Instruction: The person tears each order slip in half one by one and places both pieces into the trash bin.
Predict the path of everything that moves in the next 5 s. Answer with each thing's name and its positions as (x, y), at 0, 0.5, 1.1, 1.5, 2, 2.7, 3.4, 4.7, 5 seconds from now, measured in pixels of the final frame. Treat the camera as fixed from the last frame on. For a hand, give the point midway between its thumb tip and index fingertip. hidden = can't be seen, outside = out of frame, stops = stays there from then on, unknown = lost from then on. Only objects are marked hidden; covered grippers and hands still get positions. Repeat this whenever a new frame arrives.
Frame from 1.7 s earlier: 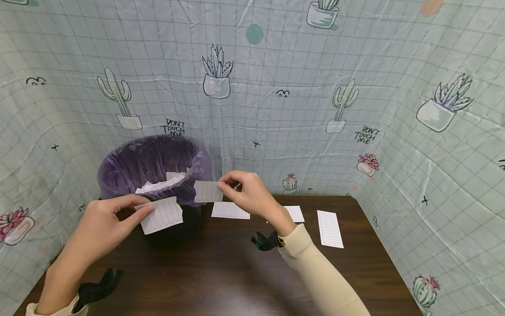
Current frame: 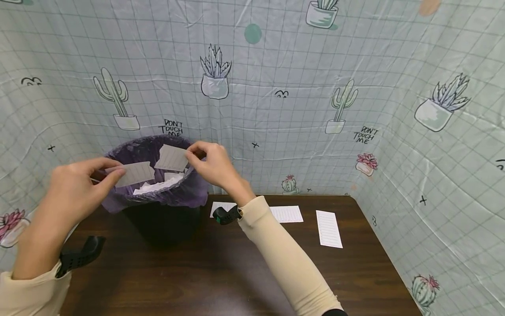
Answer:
left hand: (127, 170) (127, 171) (117, 165) (117, 160) (120, 161) (127, 161) (180, 192) (216, 230) (220, 231)
right hand: (189, 155) (191, 154) (188, 153) (189, 152) (189, 153) (207, 152) (232, 183) (243, 208) (244, 214)

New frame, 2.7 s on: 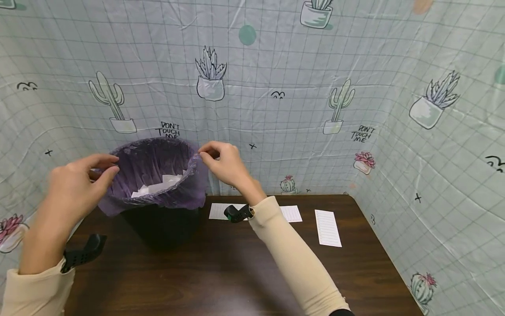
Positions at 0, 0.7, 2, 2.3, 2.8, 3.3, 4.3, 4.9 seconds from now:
white lined order slip: (228, 212) (228, 212) (228, 212) (229, 218) (229, 221) (233, 230) (236, 239) (233, 264)
left hand: (122, 164) (175, 195) (213, 232) (217, 233) (220, 232) (223, 234) (221, 234) (234, 244)
right hand: (203, 154) (229, 185) (241, 209) (242, 216) (239, 215) (243, 227) (246, 239) (240, 258)

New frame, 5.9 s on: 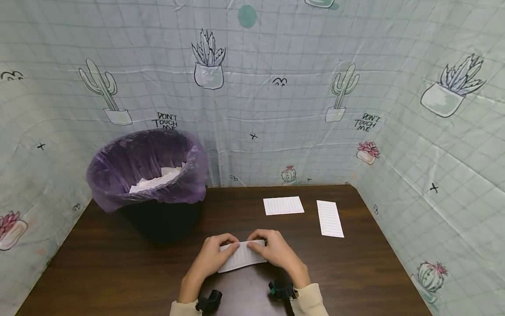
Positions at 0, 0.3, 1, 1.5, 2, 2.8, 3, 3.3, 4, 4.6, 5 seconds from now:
white lined order slip: (241, 255) (242, 255) (242, 258) (244, 262) (242, 263) (241, 253) (241, 252) (239, 251) (239, 248) (237, 247) (238, 243)
left hand: (242, 243) (242, 243) (245, 245) (247, 247) (247, 245) (238, 241) (234, 238) (229, 237) (229, 235) (226, 234) (224, 233)
right hand: (249, 243) (250, 242) (248, 245) (249, 248) (249, 246) (253, 237) (256, 236) (257, 237) (257, 236) (255, 235) (260, 232)

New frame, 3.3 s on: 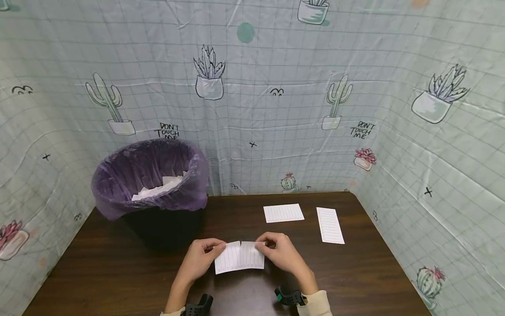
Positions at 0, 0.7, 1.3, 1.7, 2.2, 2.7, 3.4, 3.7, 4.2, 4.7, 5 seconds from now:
torn half of a white order slip: hidden hidden hidden hidden hidden (224, 244) (223, 244) (221, 251) (223, 250) (220, 245) (211, 243)
left hand: (230, 243) (229, 241) (227, 240) (224, 239) (224, 239) (223, 239) (221, 239) (220, 239) (220, 238) (218, 235) (211, 232)
right hand: (257, 243) (257, 242) (256, 241) (260, 238) (261, 237) (262, 236) (263, 236) (266, 235) (268, 232) (265, 232) (262, 230)

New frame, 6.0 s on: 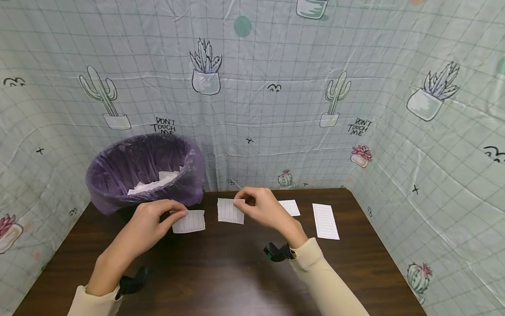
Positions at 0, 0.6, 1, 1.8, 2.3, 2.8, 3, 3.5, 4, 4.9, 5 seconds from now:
torn half of a white order slip: (189, 221) (167, 210) (150, 194) (120, 174) (119, 172) (121, 172) (121, 172) (122, 174) (119, 176) (120, 176) (125, 181)
torn half of a white order slip: (231, 211) (212, 197) (197, 178) (173, 159) (167, 157) (167, 156) (169, 158) (168, 158) (168, 157) hidden hidden
left hand: (190, 212) (170, 200) (152, 184) (124, 163) stops
right hand: (237, 203) (218, 188) (204, 169) (178, 151) (173, 147) (173, 147) (174, 147) (175, 147) (174, 146) (179, 147) (181, 147)

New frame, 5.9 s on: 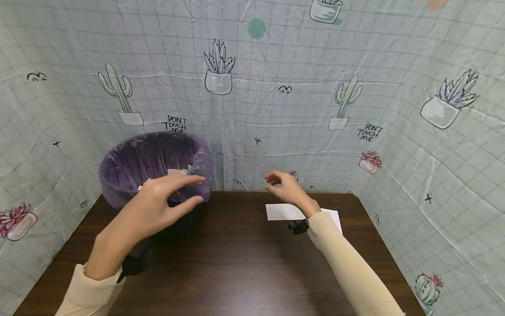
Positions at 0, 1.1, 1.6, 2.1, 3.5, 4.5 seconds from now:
white lined order slip: (285, 212) (284, 210) (284, 211) (274, 220) (253, 244) (255, 246)
left hand: (205, 190) (245, 232) (248, 231) (247, 230) (248, 234) (252, 242)
right hand: (266, 182) (291, 206) (290, 212) (282, 213) (255, 241) (254, 242)

